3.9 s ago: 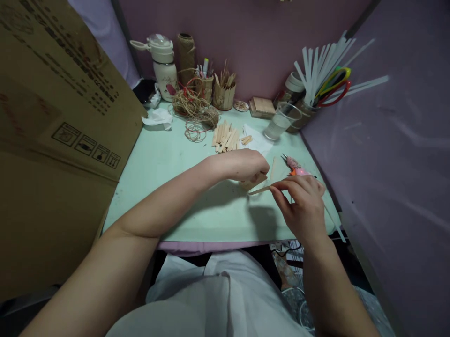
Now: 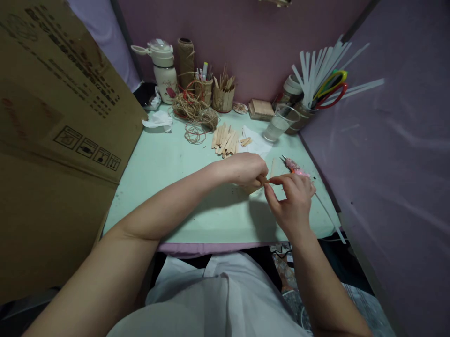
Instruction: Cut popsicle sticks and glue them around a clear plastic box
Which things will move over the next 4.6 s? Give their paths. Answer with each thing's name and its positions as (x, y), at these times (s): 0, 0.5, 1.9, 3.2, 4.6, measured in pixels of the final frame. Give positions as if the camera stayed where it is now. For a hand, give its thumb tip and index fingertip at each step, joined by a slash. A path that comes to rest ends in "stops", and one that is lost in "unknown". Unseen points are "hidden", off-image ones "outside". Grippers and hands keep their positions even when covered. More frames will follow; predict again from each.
left hand: (259, 182)/(256, 184) (254, 182)/(253, 184) (261, 183)/(255, 184) (257, 181)/(256, 183) (241, 189)/(243, 162)
right hand: (267, 184)/(270, 182) (253, 190)/(268, 172) (265, 185)/(268, 184) (264, 189)/(279, 173) (274, 188)/(272, 177)

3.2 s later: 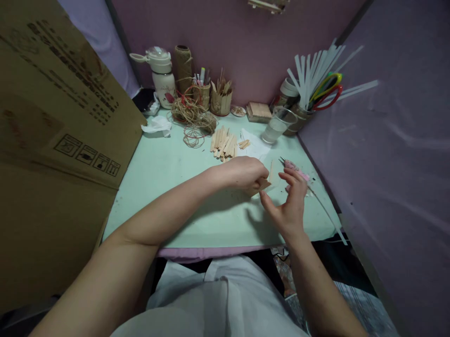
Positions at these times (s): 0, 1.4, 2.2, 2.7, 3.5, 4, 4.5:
left hand: (255, 184)/(255, 186) (240, 192)/(241, 165) (239, 192)/(241, 166) (239, 192)/(242, 166) (239, 191)/(241, 168) (260, 204)/(242, 157) (242, 166)/(246, 154)
right hand: (262, 192)/(277, 176) (273, 190)/(271, 179) (276, 197)/(290, 177) (255, 191)/(252, 178) (257, 193)/(256, 175) (277, 190)/(287, 174) (264, 198)/(281, 180)

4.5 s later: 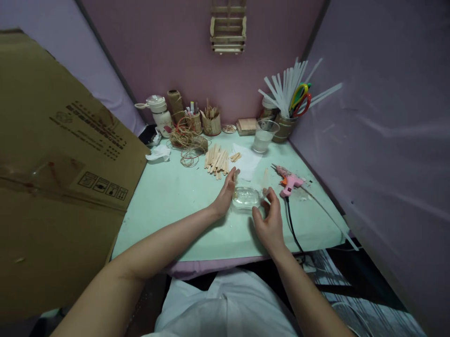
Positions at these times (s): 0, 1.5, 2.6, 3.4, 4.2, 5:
clear plastic box with stick wall: (245, 198) (243, 197) (243, 197) (243, 197) (243, 197) (240, 188)
wooden popsicle stick: hidden hidden (221, 193) (220, 198) (222, 223) (248, 202)
pink hot glue gun: (290, 180) (290, 180) (290, 180) (290, 180) (286, 181) (299, 175)
left hand: (227, 178)/(234, 167) (211, 171)/(210, 171) (207, 199)/(208, 197) (210, 180)/(211, 182) (224, 210)/(226, 209) (254, 206)/(254, 207)
right hand: (255, 207)/(268, 187) (262, 208)/(267, 195) (238, 197)/(238, 187) (275, 202)/(273, 199) (287, 184)/(289, 189) (281, 196)/(286, 185)

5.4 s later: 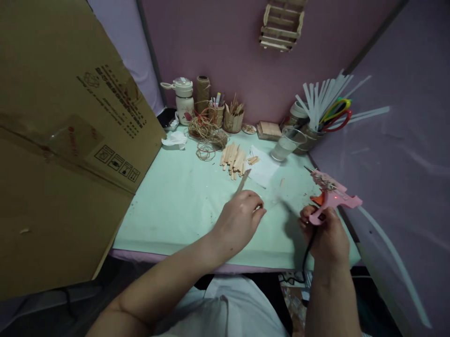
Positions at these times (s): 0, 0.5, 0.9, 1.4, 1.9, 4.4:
clear plastic box with stick wall: (249, 189) (236, 190) (235, 198) stops
wooden popsicle stick: (258, 208) (236, 203) (215, 198) (210, 200) stops
pink hot glue gun: (333, 195) (304, 198) (297, 211) (258, 224) (244, 222) hidden
left hand: (263, 208)/(265, 208) (256, 205)/(259, 205) (214, 188)/(213, 186) (207, 199)/(208, 196) (206, 201)/(208, 200) (207, 201)/(208, 200)
right hand: (322, 202)/(314, 204) (290, 212)/(290, 203) (294, 220)/(283, 212) (256, 235)/(248, 230) (241, 234)/(235, 230) unknown

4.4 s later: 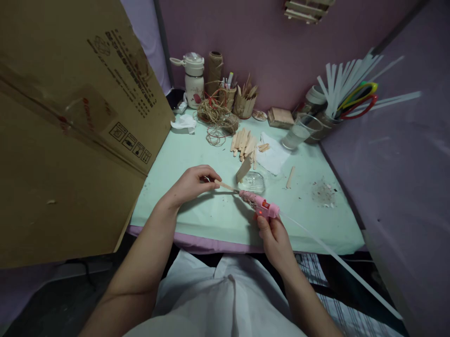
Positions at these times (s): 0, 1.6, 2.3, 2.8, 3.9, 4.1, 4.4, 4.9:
clear plastic box with stick wall: (250, 182) (250, 182) (250, 182) (253, 182) (259, 190) stops
wooden popsicle stick: (226, 185) (229, 181) (244, 188) (261, 193) stops
pink hot glue gun: hidden (304, 186) (295, 175) stops
left hand: (221, 183)/(221, 183) (225, 177)/(227, 177) (238, 185)/(247, 174) (248, 170)/(250, 176) (262, 176)/(262, 180) stops

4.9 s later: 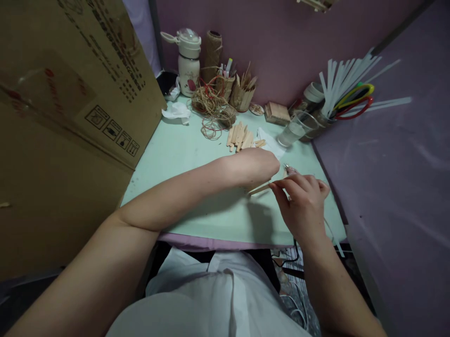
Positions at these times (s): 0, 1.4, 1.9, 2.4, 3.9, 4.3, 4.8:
right hand: (272, 183)/(274, 188) (270, 185)/(273, 190) (272, 182)/(275, 188) (272, 180)/(275, 187) (256, 190)/(277, 172) (255, 189)/(271, 173) (256, 189)/(271, 172)

